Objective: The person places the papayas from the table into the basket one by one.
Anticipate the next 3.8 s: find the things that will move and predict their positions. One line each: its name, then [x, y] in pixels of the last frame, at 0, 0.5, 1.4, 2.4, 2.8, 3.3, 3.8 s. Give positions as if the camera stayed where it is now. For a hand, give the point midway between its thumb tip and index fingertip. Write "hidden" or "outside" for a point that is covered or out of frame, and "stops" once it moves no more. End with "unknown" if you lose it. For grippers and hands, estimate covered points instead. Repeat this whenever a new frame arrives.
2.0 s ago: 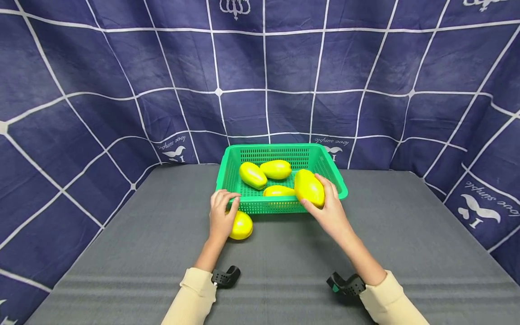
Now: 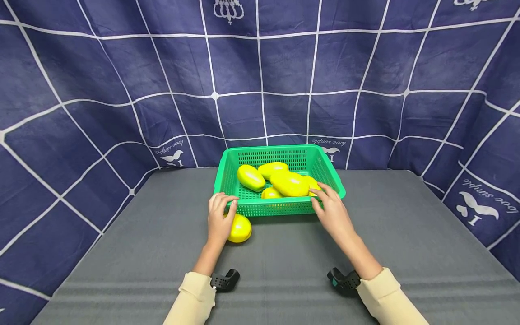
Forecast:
yellow papaya: [289, 183] [272, 184] stops
yellow papaya: [239, 228] [239, 228] [252, 227] [326, 173] [303, 179] [311, 182] [311, 182]
right hand: [309, 195] [257, 231] [254, 224] [330, 174] [315, 183] [349, 165] unknown

